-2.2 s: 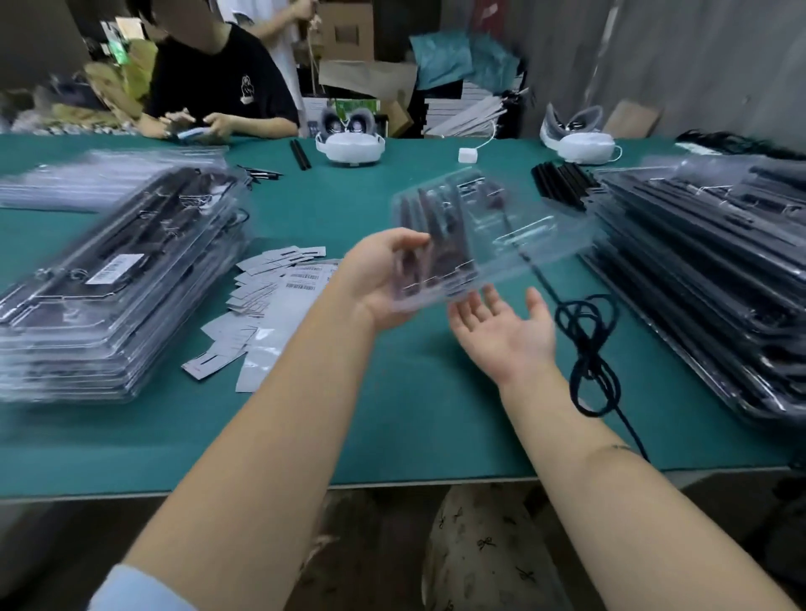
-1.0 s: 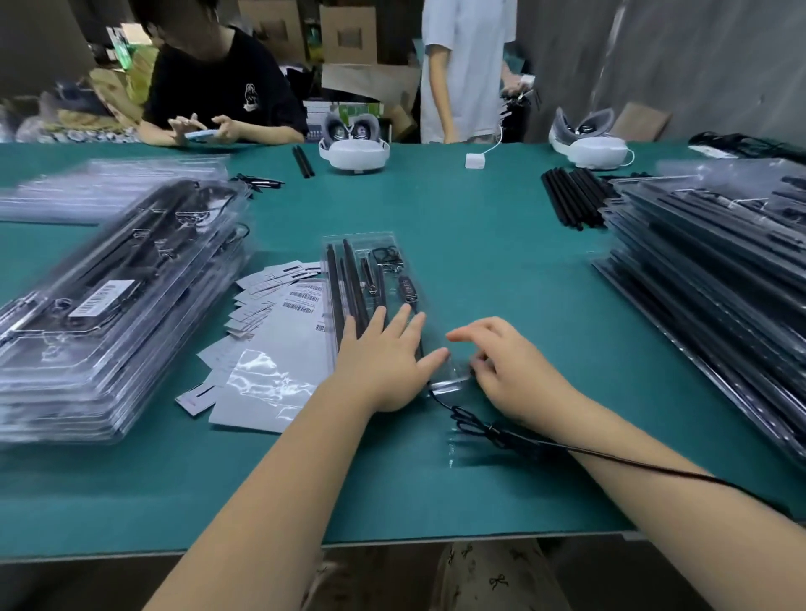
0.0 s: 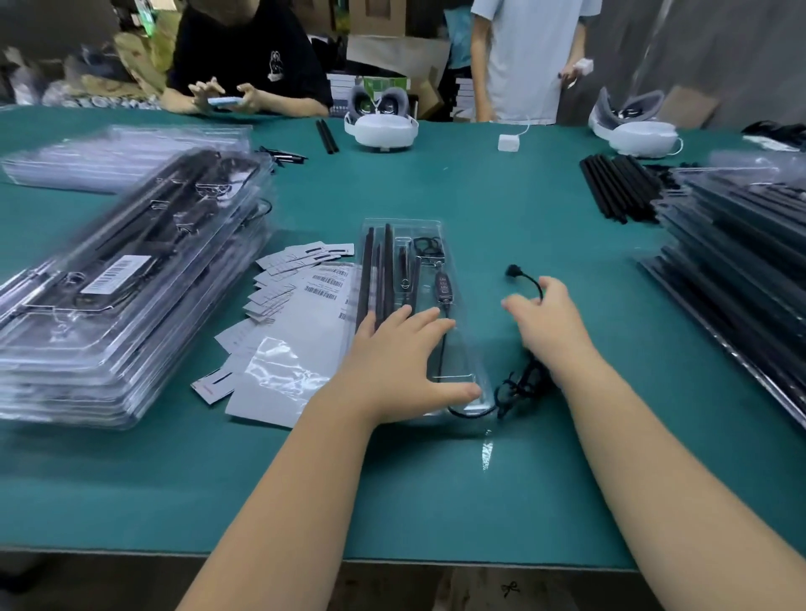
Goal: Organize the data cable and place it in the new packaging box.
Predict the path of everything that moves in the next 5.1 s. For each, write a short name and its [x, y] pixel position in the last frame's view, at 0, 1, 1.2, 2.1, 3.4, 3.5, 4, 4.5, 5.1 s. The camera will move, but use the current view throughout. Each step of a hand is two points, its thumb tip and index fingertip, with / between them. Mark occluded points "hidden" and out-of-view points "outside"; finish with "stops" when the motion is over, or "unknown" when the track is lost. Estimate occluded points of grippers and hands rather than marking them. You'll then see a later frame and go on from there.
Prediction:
black USB data cable: [523, 384] [587, 344] [612, 306] [505, 296] [478, 314] [480, 311] [443, 317] stops
left hand: [478, 388]/[455, 315] [451, 427]/[471, 331] [436, 430]/[466, 343] [437, 258]/[447, 267] [495, 277]/[473, 266] [497, 279]/[494, 286] [474, 258]/[452, 280] [430, 239]/[428, 272] [462, 259]/[452, 275]
right hand: [505, 297]/[519, 282] [549, 315]/[549, 330] [604, 272]/[599, 277] [499, 264]/[499, 273] [498, 278]/[487, 266] [501, 277]/[495, 258] [497, 271]/[481, 284] [457, 327]/[467, 347] [489, 304]/[499, 284]

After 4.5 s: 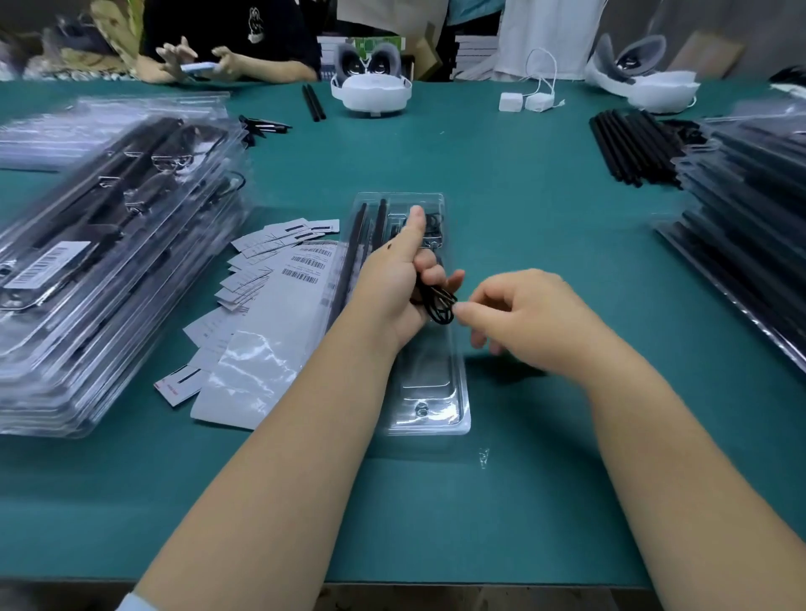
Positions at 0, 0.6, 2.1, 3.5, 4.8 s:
black USB data cable: [436, 297] [440, 294] [463, 269] [503, 281] [493, 299]
left hand: [421, 208]/[420, 246] [458, 230]/[447, 248] [495, 253]/[473, 270] [469, 291]/[468, 296] [492, 296]/[469, 312]
right hand: [454, 308]/[465, 331] [490, 281]/[501, 257] [441, 312]/[431, 282] [492, 242]/[516, 269] [512, 287]/[521, 289]

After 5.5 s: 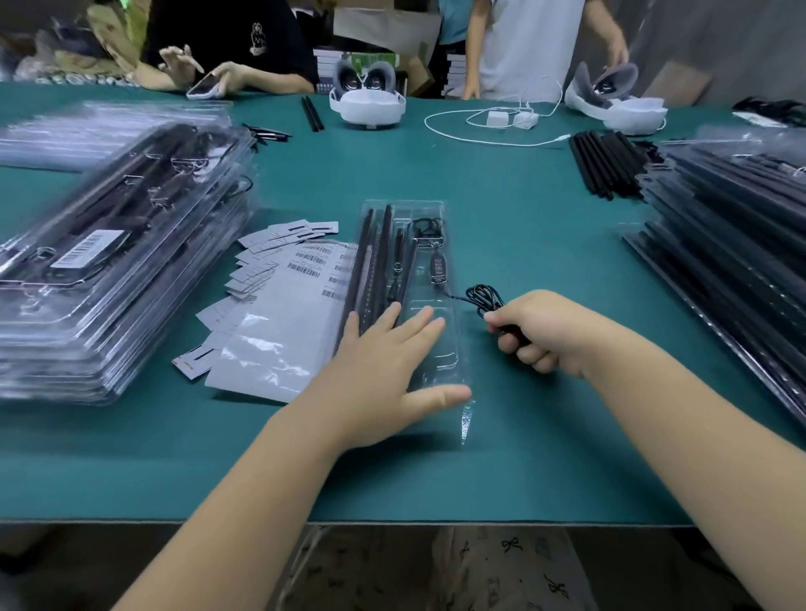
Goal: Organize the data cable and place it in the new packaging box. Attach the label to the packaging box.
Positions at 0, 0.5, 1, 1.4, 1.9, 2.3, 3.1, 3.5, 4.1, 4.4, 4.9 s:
black USB data cable: [491, 306] [466, 306] [443, 315] [449, 314] [444, 347] [441, 341] stops
left hand: [466, 392]/[443, 312] [457, 351]/[463, 300] [459, 352]/[464, 305] [469, 358]/[468, 307] [455, 374]/[446, 318] [456, 388]/[447, 328] [455, 391]/[448, 323] [454, 388]/[459, 328] [444, 336]/[447, 338] [223, 273]/[228, 257] [228, 244]/[218, 257]
right hand: [483, 318]/[495, 329] [472, 324]/[483, 337] [462, 333]/[468, 346] [450, 318]/[466, 329] [446, 361]/[441, 357] [434, 357]/[471, 331] [436, 363]/[450, 345] [482, 353]/[474, 318] [470, 352]/[457, 333] [466, 348]/[457, 333] [467, 347]/[457, 323]

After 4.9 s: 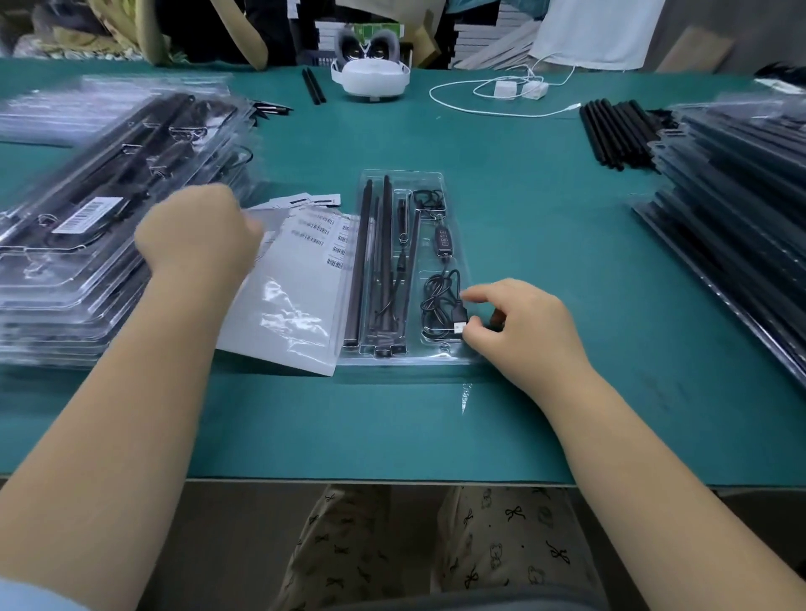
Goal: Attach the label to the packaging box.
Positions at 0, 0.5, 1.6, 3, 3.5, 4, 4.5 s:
black USB data cable: [441, 302] [441, 302] [441, 302] [455, 305] [450, 311] [450, 304] [459, 319]
small white label card: hidden [472, 289] [534, 266] [560, 265] [554, 270] [552, 267] [550, 264]
left hand: [229, 214]/[219, 227] [472, 314]/[465, 299] [496, 345]/[483, 326] [477, 318]/[471, 285] [479, 320]/[472, 286] [479, 318]/[469, 284] [469, 348]/[463, 299]
right hand: [469, 317]/[460, 293] [469, 318]/[445, 284] [549, 273]/[541, 283] [591, 265]/[569, 275] [539, 285]/[536, 264] [477, 265]/[478, 262] [455, 287]/[443, 297]

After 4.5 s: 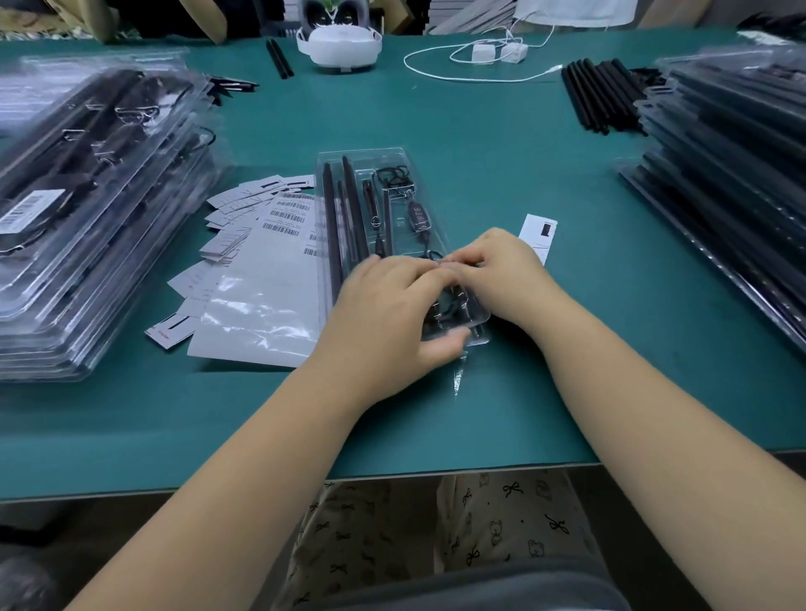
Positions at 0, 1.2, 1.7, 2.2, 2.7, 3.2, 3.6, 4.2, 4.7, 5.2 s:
clear plastic blister package with black rods: [388, 246] [398, 243] [398, 242] [405, 244] stops
black USB data cable: [447, 300] [449, 286] [446, 284] [423, 265] stops
small white label card: [536, 237] [536, 237] [536, 237] [534, 246] [533, 252] [485, 300] [449, 283] stops
left hand: [460, 329]/[450, 278] [461, 315]/[448, 257] [466, 331]/[451, 259] [471, 337]/[460, 271] [461, 308]/[460, 270] [441, 285]/[418, 303] [439, 282]/[420, 305] [471, 335]/[463, 266] [455, 303]/[455, 264] [451, 298]/[460, 256]
right hand: [441, 266]/[429, 277] [443, 280]/[447, 234] [435, 278]/[438, 250] [540, 217]/[541, 212] [536, 262]/[542, 230] [485, 302]/[475, 293] [437, 292]/[464, 243] [474, 303]/[454, 257] [472, 283]/[461, 259] [450, 287]/[439, 263]

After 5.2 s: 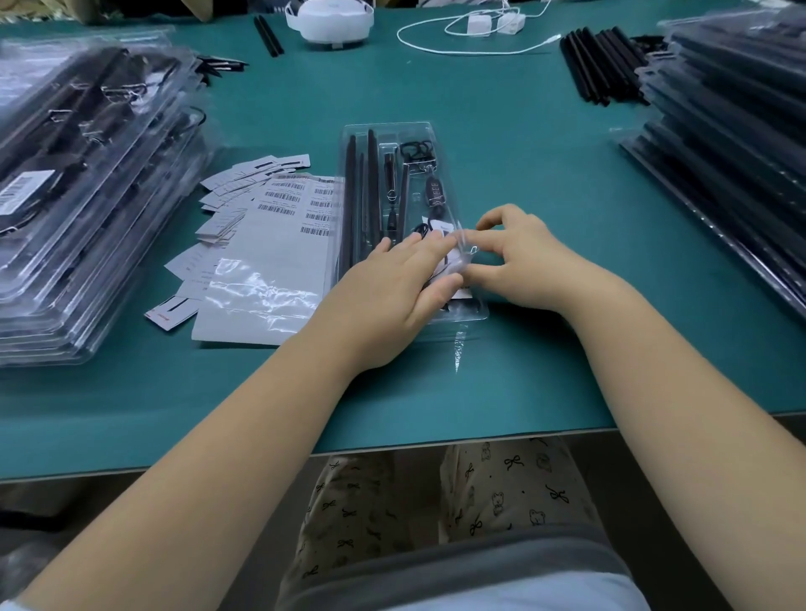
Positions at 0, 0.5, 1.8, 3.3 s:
left hand: [450, 273]/[458, 230] [457, 304]/[458, 239] [457, 281]/[446, 281] [462, 285]/[456, 261]
right hand: [449, 263]/[438, 240] [444, 273]/[440, 234] [476, 284]/[483, 281] [457, 254]/[443, 226]

